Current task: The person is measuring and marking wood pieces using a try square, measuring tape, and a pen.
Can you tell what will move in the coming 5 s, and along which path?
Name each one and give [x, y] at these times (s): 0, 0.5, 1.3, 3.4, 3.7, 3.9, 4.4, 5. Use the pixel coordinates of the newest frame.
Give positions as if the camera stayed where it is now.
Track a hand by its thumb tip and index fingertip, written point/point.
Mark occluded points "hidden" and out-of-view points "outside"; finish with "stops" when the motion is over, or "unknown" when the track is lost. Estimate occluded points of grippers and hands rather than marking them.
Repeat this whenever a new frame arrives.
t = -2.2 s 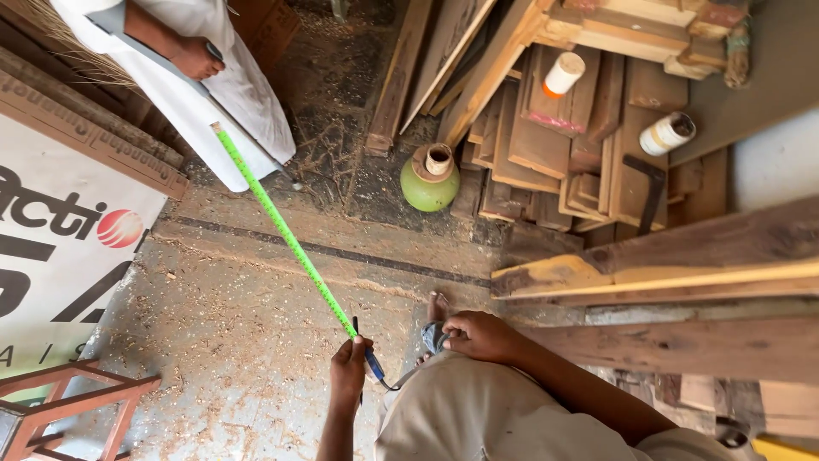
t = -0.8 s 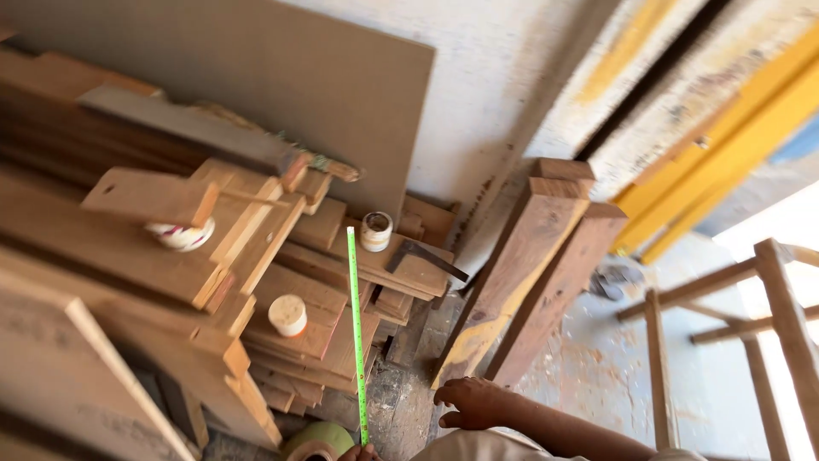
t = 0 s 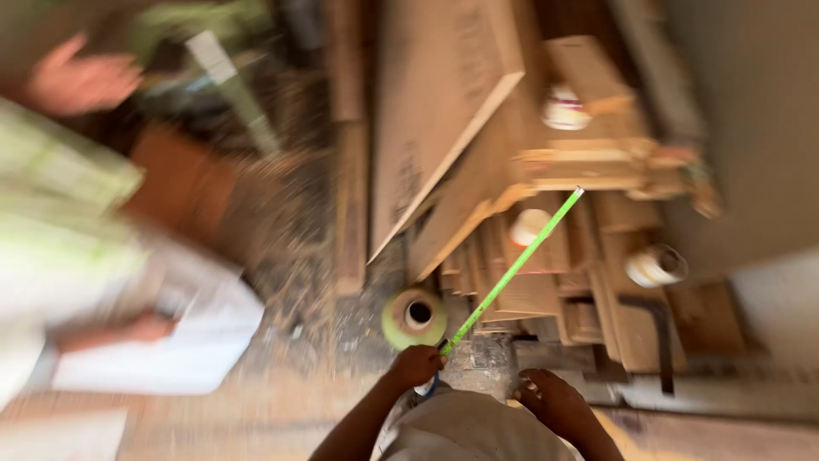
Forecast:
blue tape measure with green blade: [429, 378] outside outside hidden outside outside outside outside
thick wooden plank with dark knot: [347, 58] [347, 58] [347, 58] hidden [333, 94] [348, 93] [346, 121] [254, 250]
left hand: [445, 361]/[435, 367] outside outside unknown
right hand: [519, 394]/[524, 375] outside/[500, 456] outside/[437, 440] unknown

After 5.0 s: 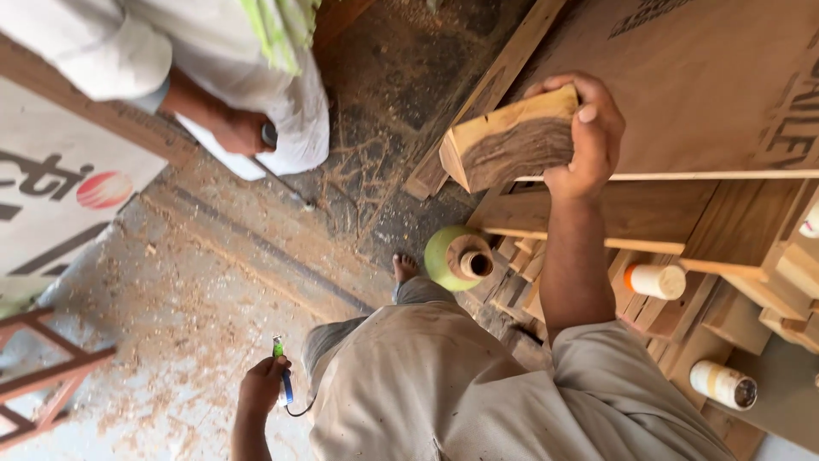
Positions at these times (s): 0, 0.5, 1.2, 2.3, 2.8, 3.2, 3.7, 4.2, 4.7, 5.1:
blue tape measure with green blade: [285, 383] outside outside outside outside outside outside outside outside outside
thick wooden plank with dark knot: [512, 138] [433, 349] outside hidden hidden hidden outside outside outside outside
left hand: [282, 357]/[287, 366] [207, 434]/[211, 441] outside outside outside outside outside outside outside outside
right hand: [589, 109]/[553, 90] [557, 386]/[561, 321] outside unknown

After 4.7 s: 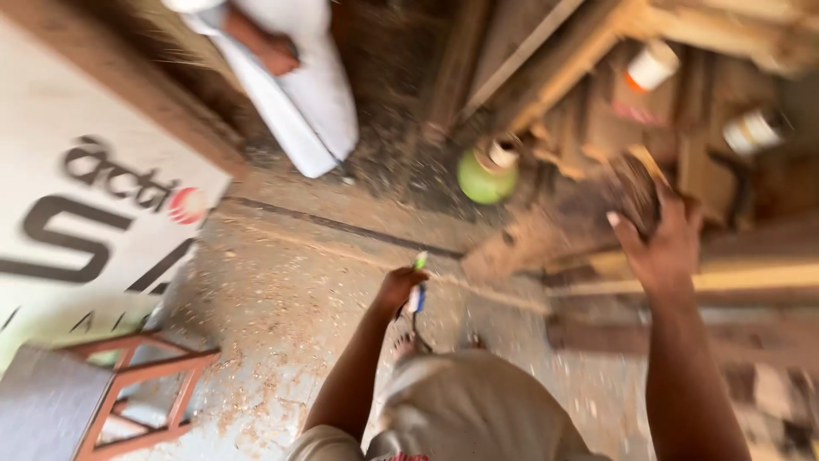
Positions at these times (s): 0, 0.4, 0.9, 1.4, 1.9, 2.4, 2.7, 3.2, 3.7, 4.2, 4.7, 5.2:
blue tape measure with green blade: [416, 297] [414, 321] [368, 331] [396, 343] [406, 348] [414, 351] [412, 330] [349, 324] [356, 317] [400, 316] [473, 360] [595, 364]
black pen: hidden hidden [363, 341] [388, 329] [399, 332] [408, 334] [409, 311] [347, 309] [355, 305] [399, 301] [468, 347] [556, 346]
thick wooden plank with dark knot: [563, 224] [562, 220] [559, 223] [572, 214] [598, 194] [611, 210] [620, 226] [604, 223] [652, 262] [721, 306] [814, 341] [765, 335]
left hand: [422, 275]/[425, 278] [422, 301]/[422, 304] [372, 307]/[377, 304] [403, 315]/[404, 321] [414, 326]/[415, 330] [422, 327]/[420, 333] [421, 310]/[419, 316] [360, 303]/[368, 305] [368, 300]/[373, 306] [416, 301]/[411, 307] [486, 339]/[477, 342] [567, 349]/[567, 344]
right hand: [610, 219]/[658, 184] [607, 219]/[658, 184] [602, 219]/[653, 179] [615, 203]/[668, 193] [641, 192]/[682, 173] [644, 213]/[727, 200] [655, 237]/[712, 215] [619, 227]/[697, 243] [672, 262]/[744, 256] [782, 320]/outside outside [649, 378]/[651, 338]

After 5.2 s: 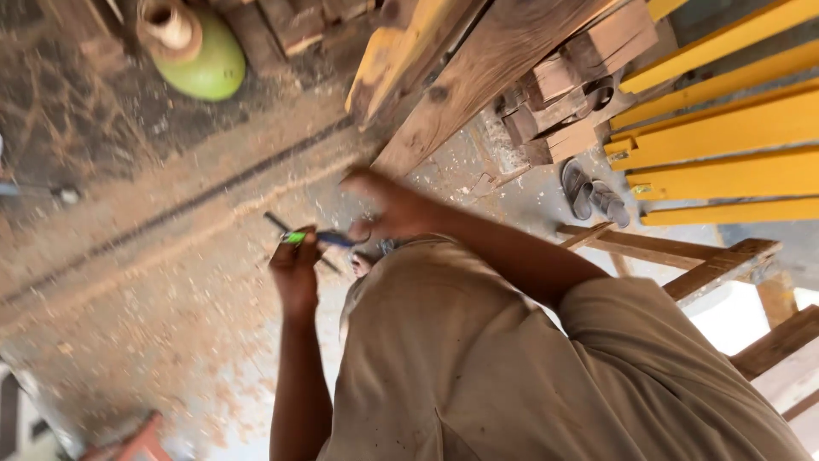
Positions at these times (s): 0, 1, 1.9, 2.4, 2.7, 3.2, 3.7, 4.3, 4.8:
blue tape measure with green blade: [330, 239] [566, 31] [518, 47] outside outside outside outside [400, 176] [341, 251]
black pen: [302, 243] [334, 351] [373, 370] [360, 362] [352, 350] [350, 361] [324, 314] [357, 256] [333, 242]
left hand: [311, 238]/[313, 231] [326, 340]/[334, 343] [364, 355]/[372, 358] [354, 344]/[361, 347] [345, 335]/[352, 337] [342, 345]/[350, 347] [325, 306]/[323, 297] [352, 240]/[363, 243] [325, 235]/[339, 231]
right hand: [361, 227]/[348, 181] [556, 49]/[552, 44] [517, 52]/[529, 50] outside outside outside outside [389, 182]/[385, 179] [342, 278]/[315, 249]

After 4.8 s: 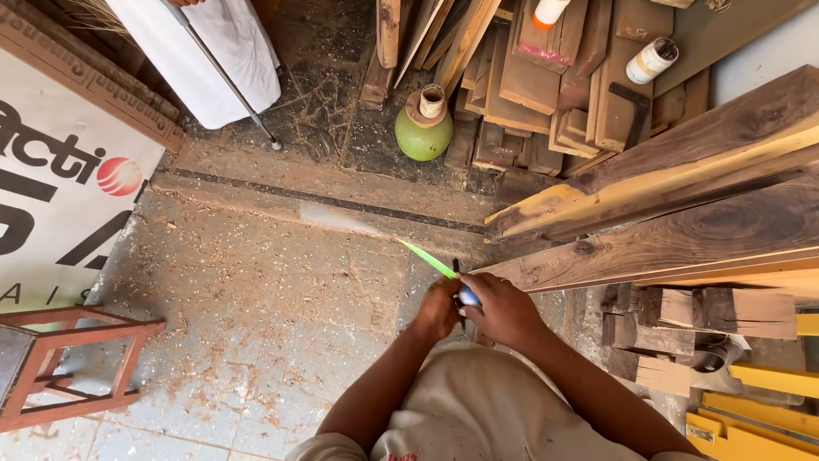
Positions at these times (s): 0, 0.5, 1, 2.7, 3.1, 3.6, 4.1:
blue tape measure with green blade: [468, 295] [425, 293] [431, 300] hidden [423, 288] [392, 287] hidden
black pen: [458, 288] [417, 281] [425, 285] hidden [404, 255] [365, 249] hidden
thick wooden plank with dark knot: [646, 243] [646, 243] [661, 247] hidden hidden hidden [462, 216]
left hand: [457, 279]/[468, 284] [416, 271]/[427, 272] [427, 277]/[435, 280] unknown
right hand: [465, 310]/[464, 276] [687, 194]/[687, 192] outside unknown

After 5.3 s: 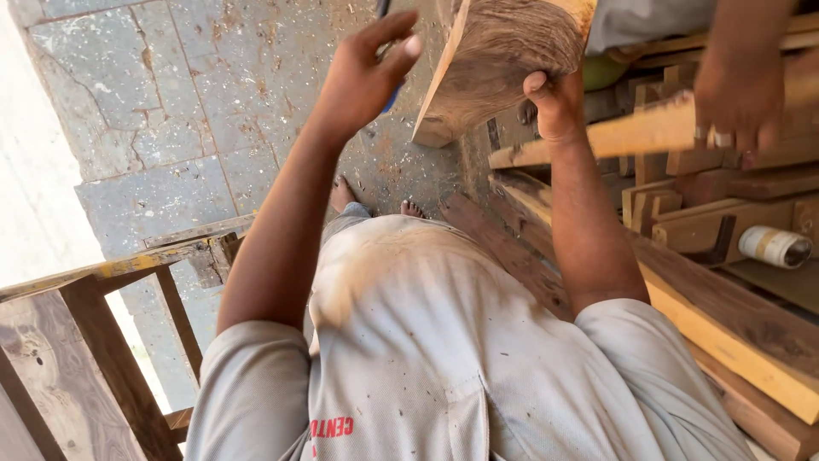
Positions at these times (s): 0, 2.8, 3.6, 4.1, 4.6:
blue tape measure with green blade: [390, 99] [298, 441] [318, 458] [317, 447] outside
black pen: [383, 13] hidden hidden hidden outside
thick wooden plank with dark knot: [505, 58] [205, 388] [215, 421] [207, 408] [207, 408]
left hand: [419, 43]/[409, 15] outside/[272, 441] outside/[291, 457] outside/[288, 451] outside
right hand: [532, 80]/[533, 39] outside [115, 162]/[88, 105] [206, 259]/[148, 242] [85, 246]/[90, 233]

